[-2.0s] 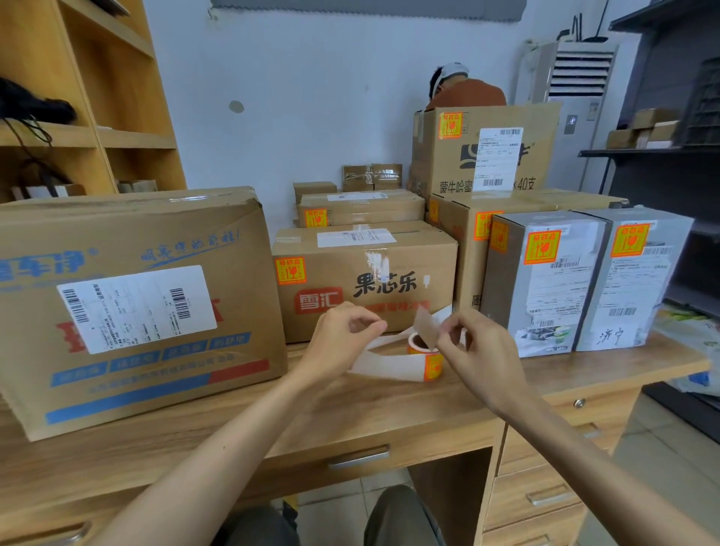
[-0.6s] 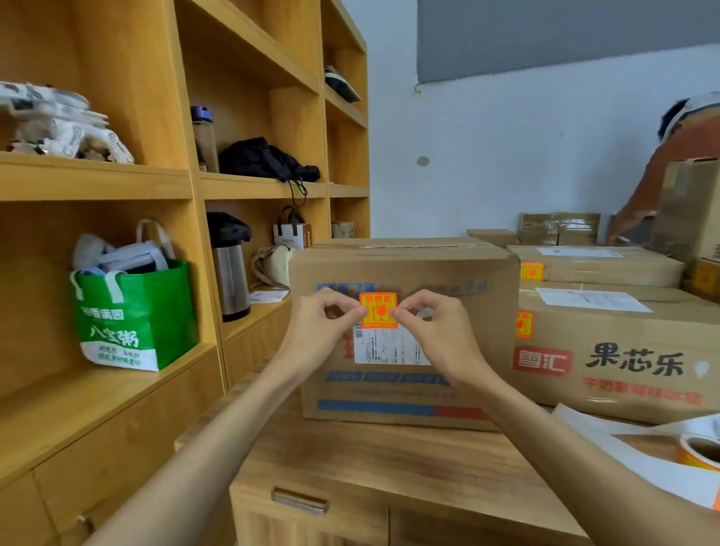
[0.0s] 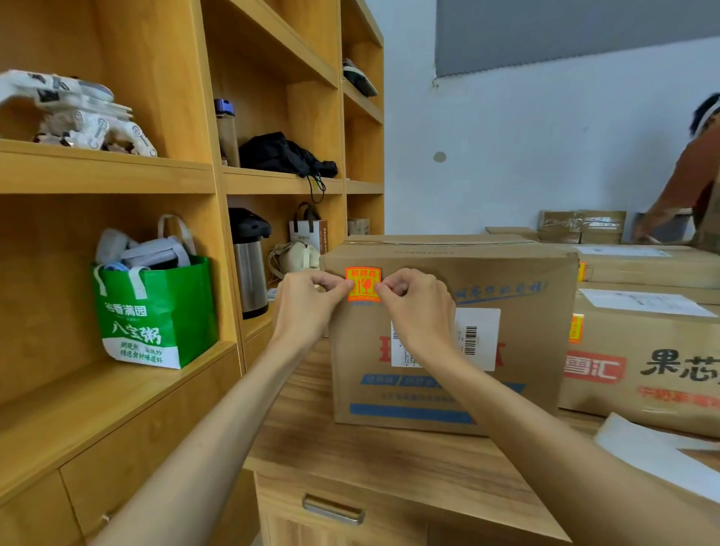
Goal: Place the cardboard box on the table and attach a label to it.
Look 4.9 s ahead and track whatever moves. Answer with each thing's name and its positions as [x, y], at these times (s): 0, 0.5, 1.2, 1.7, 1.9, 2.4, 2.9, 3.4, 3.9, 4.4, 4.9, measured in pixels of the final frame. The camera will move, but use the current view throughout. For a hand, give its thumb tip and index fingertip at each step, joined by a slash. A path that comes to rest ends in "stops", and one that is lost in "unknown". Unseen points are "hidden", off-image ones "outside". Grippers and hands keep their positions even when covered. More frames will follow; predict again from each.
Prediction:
large cardboard box with blue and red print: [448, 334] [448, 334] [448, 334] [448, 334] [448, 334] [448, 334] [451, 347] [442, 340] [434, 352] [405, 366] [446, 359]
orange fragile sticker: [363, 284] [359, 277] [365, 283] [370, 284] [370, 285] [370, 285] [366, 299] [364, 304] [390, 304] [438, 312] hidden
left hand: [350, 278]/[350, 283] [346, 267]/[340, 274] [354, 265]/[346, 251] [372, 290]/[348, 258] [370, 296]/[347, 257] [361, 279]/[349, 262] [336, 270]/[333, 267] [314, 243]/[322, 247] [316, 261]/[323, 266] [298, 278]/[303, 279] [390, 285]/[375, 248]
right hand: [381, 278]/[382, 285] [380, 267]/[383, 278] [377, 263]/[391, 255] [374, 294]/[400, 265] [377, 295]/[400, 263] [384, 267]/[399, 266] [377, 289]/[393, 276] [391, 288]/[398, 278] [443, 294]/[487, 249] [464, 311]/[498, 259] [531, 311]/[534, 262]

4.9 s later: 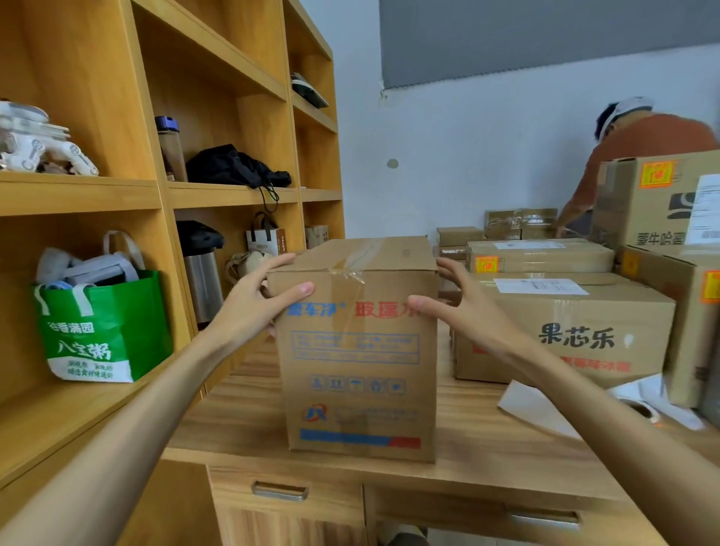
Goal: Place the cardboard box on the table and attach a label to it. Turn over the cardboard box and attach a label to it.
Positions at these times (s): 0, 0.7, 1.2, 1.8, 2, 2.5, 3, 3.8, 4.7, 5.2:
large cardboard box with blue and red print: [357, 343] [412, 333] stops
orange fragile sticker: hidden hidden hidden [648, 441] [634, 438] [598, 438] [601, 435] [601, 440] [605, 453] [604, 451]
roll of orange stickers with trailing white backing: [639, 413] [639, 413] [639, 413] [637, 425] [635, 425] [632, 432] [630, 431] [631, 426] stops
left hand: [307, 285]/[297, 254] [367, 279]/[349, 246] [485, 327]/[483, 304] [616, 429]/[608, 423] [588, 417]/[586, 425] [550, 409]/[547, 417] [583, 419]/[591, 400] [576, 421]/[581, 428] [576, 426]/[597, 433] [583, 429]/[600, 434]
right hand: [414, 298]/[424, 258] [467, 283]/[468, 248] [527, 326]/[532, 320] [651, 440]/[634, 417] [641, 435]/[624, 414] [622, 433]/[615, 425] [624, 433]/[617, 421] [609, 434]/[622, 422] [588, 434]/[606, 445] [592, 431]/[601, 441]

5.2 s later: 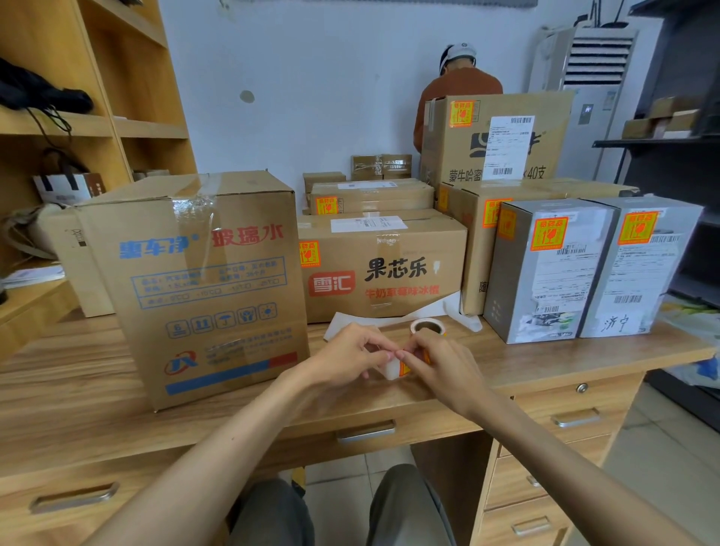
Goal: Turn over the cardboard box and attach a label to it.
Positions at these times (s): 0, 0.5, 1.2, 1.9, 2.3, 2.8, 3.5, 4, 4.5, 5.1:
orange fragile sticker: [406, 366] [405, 360] [433, 358] [391, 304] [320, 284] [216, 282] [123, 234] stops
left hand: [392, 351]/[405, 352] [398, 345]/[406, 347] [392, 339]/[397, 340] [380, 285]/[379, 299] [309, 281]/[311, 292] [196, 271]/[197, 282] [104, 225]/[104, 235] [100, 220]/[100, 235] [105, 220]/[92, 242] [92, 208]/[94, 193]
right hand: [397, 351]/[405, 358] [402, 348]/[402, 351] [447, 357]/[451, 366] [392, 314]/[401, 320] [329, 294]/[343, 304] [234, 271]/[239, 280] [140, 217]/[152, 228] [140, 212]/[148, 224] [141, 213]/[154, 225] [143, 206]/[165, 205]

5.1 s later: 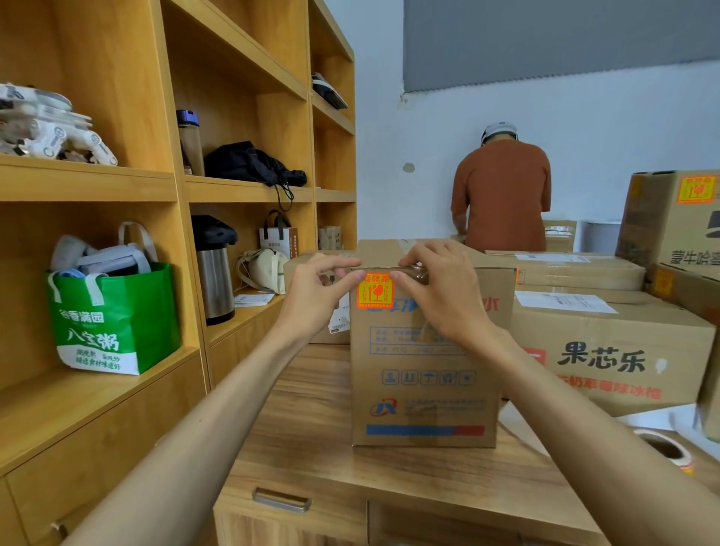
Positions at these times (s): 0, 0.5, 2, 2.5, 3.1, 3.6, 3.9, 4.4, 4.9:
large cardboard box with blue and red print: [430, 342] [430, 342] [410, 341] [353, 348] [344, 346] [344, 342] [338, 339] [352, 220] [523, 188]
orange fragile sticker: hidden hidden hidden [390, 299] [350, 296] [267, 291] [264, 285] [261, 138] [453, 108]
orange fragile sticker: [375, 289] [375, 289] [354, 290] [269, 284] [243, 279] hidden hidden hidden hidden
left hand: [361, 270]/[360, 258] [369, 289]/[362, 260] [341, 297]/[342, 260] [259, 290]/[262, 255] [330, 333]/[268, 284] [270, 331]/[245, 306] [287, 366]/[255, 324] [286, 239]/[259, 206] [461, 194]/[436, 164]
right hand: [393, 271]/[406, 271] [384, 294]/[406, 270] [439, 269]/[445, 252] [356, 303]/[356, 267] [426, 254]/[440, 274] [426, 304]/[437, 294] [414, 348]/[424, 317] [451, 227]/[464, 205] [637, 196]/[656, 178]

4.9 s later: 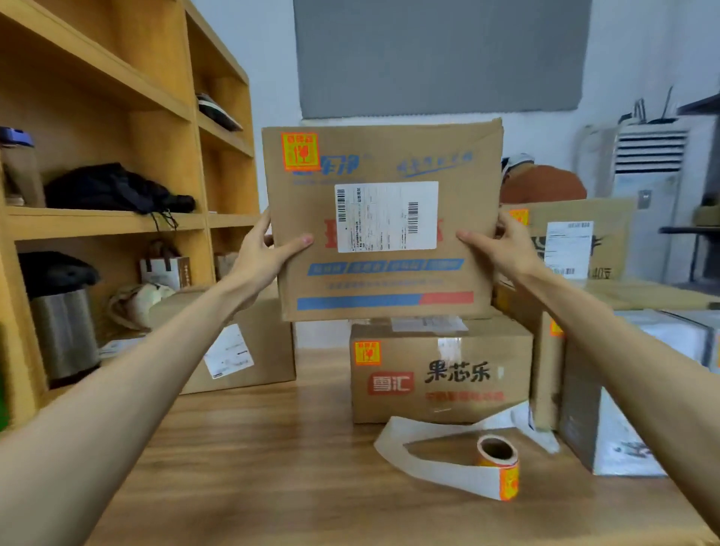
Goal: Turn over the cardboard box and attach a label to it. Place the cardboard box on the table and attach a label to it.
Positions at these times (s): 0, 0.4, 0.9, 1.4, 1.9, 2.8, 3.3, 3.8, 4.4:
large cardboard box with blue and red print: [385, 222] [422, 218] [422, 225] [425, 223] [424, 230] [426, 224] stops
plain cardboard box with black handling symbols: [225, 338] [225, 338] [225, 338] [225, 338] [225, 338] [229, 335] [231, 338] [238, 358] [247, 395]
orange fragile sticker: [300, 151] [357, 154] [366, 173] [372, 172] [370, 182] stops
left hand: [312, 235]/[290, 205] [364, 221]/[346, 196] [372, 226]/[355, 209] [375, 230]/[359, 205] [373, 242]/[352, 216] [196, 293]/[184, 281] [172, 326]/[158, 302] [168, 348]/[148, 314] [158, 386]/[135, 341]
right hand: [459, 234]/[473, 217] [487, 222]/[510, 212] [480, 231]/[501, 220] [481, 230]/[502, 221] [480, 235]/[504, 227] [285, 285]/[300, 280] [264, 313]/[275, 293] [274, 329]/[292, 306] [305, 359]/[322, 321]

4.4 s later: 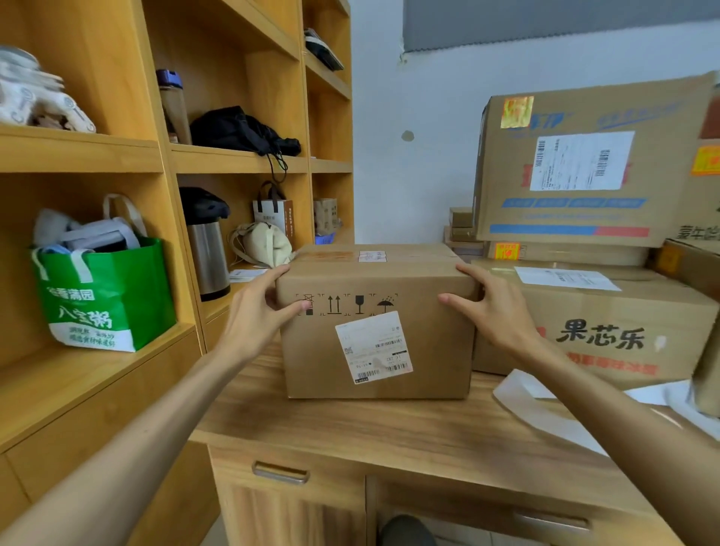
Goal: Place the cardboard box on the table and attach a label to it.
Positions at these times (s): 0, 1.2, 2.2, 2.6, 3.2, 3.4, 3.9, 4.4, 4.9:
plain cardboard box with black handling symbols: [376, 324] [387, 333] stops
roll of orange stickers with trailing white backing: [656, 433] [656, 433] [656, 433] [654, 441] [635, 434] [629, 434] [630, 434] [632, 431] [632, 425]
left hand: [309, 303]/[288, 262] [296, 285]/[308, 274] [438, 341]/[436, 329] [595, 432]/[590, 407] [525, 398]/[522, 408] [521, 397]/[518, 394] [575, 416]/[598, 382] [575, 424]/[570, 426] [576, 417]/[572, 423]
right hand: [442, 296]/[457, 261] [460, 291]/[478, 268] [539, 350]/[548, 352] [641, 425]/[652, 434] [627, 435]/[625, 426] [620, 434]/[623, 435] [623, 433]/[620, 430] [621, 430]/[620, 426] [594, 436]/[610, 439]

